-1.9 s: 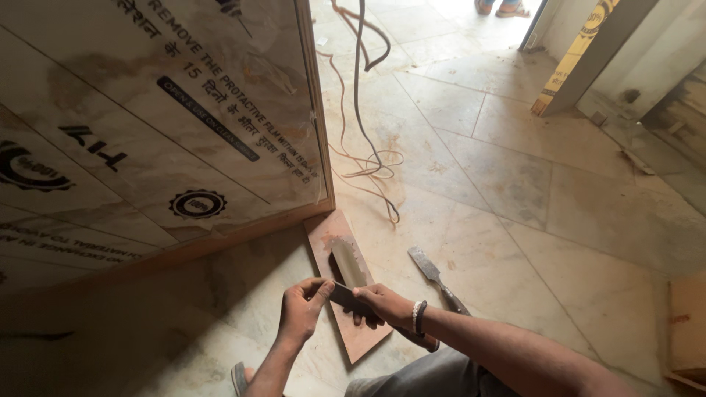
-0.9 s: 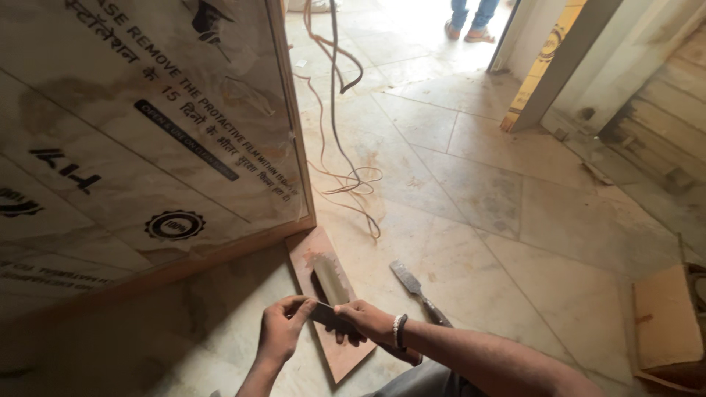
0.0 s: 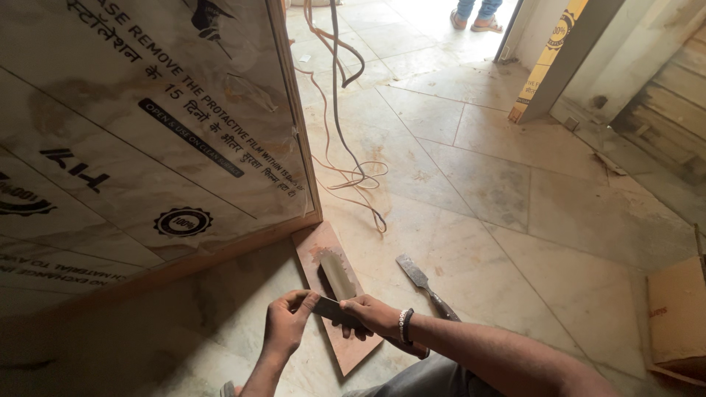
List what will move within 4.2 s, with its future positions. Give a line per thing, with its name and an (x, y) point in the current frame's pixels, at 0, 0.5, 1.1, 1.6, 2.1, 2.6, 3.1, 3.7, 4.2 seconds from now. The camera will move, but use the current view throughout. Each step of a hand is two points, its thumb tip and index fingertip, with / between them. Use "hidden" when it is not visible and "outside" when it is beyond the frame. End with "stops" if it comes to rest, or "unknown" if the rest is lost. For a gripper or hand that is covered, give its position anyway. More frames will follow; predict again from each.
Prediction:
wide dark-bladed chisel with wooden handle: (346, 318) (346, 321) (353, 309) (360, 298) (352, 309) (352, 308) (354, 305) (353, 311) (352, 311)
right hand: (342, 300)/(338, 325) (340, 304)/(338, 328) (348, 292)/(343, 316) (353, 277)/(346, 299) (346, 291)/(343, 314) (346, 292)/(343, 313) (349, 286)/(344, 307) (346, 293)/(344, 314) (346, 294)/(343, 317)

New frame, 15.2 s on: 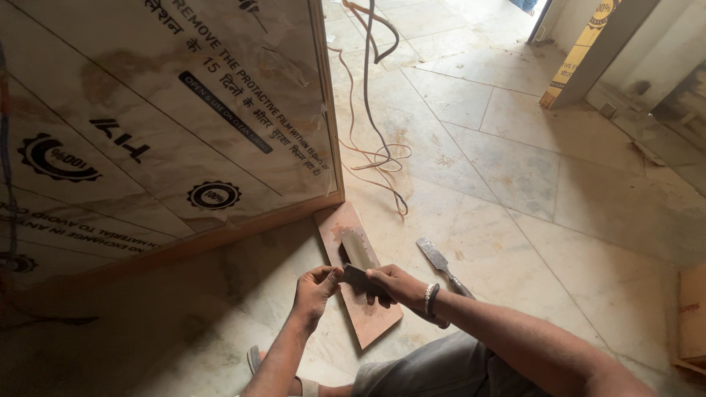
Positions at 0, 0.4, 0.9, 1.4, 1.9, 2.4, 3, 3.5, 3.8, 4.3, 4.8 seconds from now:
wide dark-bladed chisel with wooden handle: (374, 288) (381, 279) (426, 252) (417, 251) (410, 263) (411, 260) (409, 264) (408, 264) (409, 259) (404, 264) (403, 266)
left hand: (340, 270)/(344, 274) (336, 265)/(342, 267) (406, 242)/(413, 232) (412, 237)/(416, 214) (403, 239)/(407, 213) (402, 239)/(404, 219) (397, 236)/(395, 218) (393, 232)/(390, 221) (387, 229)/(390, 229) (384, 227)/(383, 234) (383, 228)/(388, 226)
right hand: (368, 270)/(362, 291) (376, 259)/(368, 280) (431, 227)/(412, 248) (430, 229)/(400, 243) (419, 239)/(397, 265) (419, 238)/(401, 267) (412, 239)/(394, 266) (411, 236)/(396, 261) (412, 236)/(395, 262) (402, 244)/(388, 268) (401, 242)/(387, 269)

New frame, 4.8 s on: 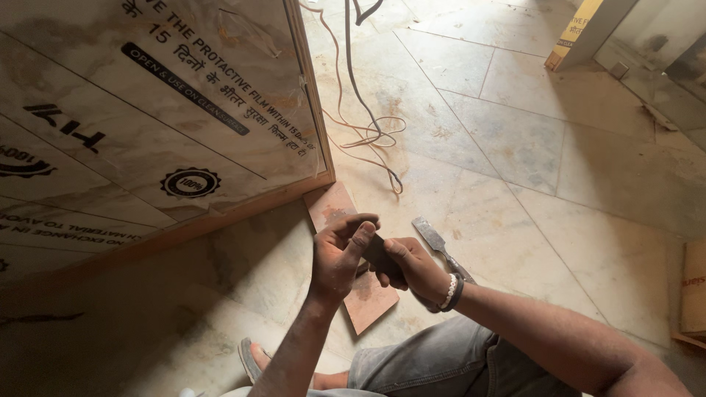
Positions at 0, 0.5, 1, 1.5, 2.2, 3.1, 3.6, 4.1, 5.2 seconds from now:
wide dark-bladed chisel with wooden handle: (392, 267) (391, 266) (392, 271) (393, 271) (392, 274) (393, 279) (393, 280) (395, 278) (296, 219)
left hand: (369, 227)/(375, 222) (356, 223)/(376, 228) (358, 226)/(374, 232) (354, 229)/(375, 232) (349, 238)/(382, 238) (348, 237)/(379, 248) (347, 237)/(379, 248) (343, 237)/(383, 234) (268, 193)/(293, 201)
right hand: (389, 239)/(375, 267) (386, 236)/(377, 270) (384, 240)/(375, 275) (386, 238)/(378, 275) (387, 246)/(380, 279) (387, 248)/(375, 272) (385, 250)/(376, 285) (388, 247)/(376, 279) (311, 218)/(299, 231)

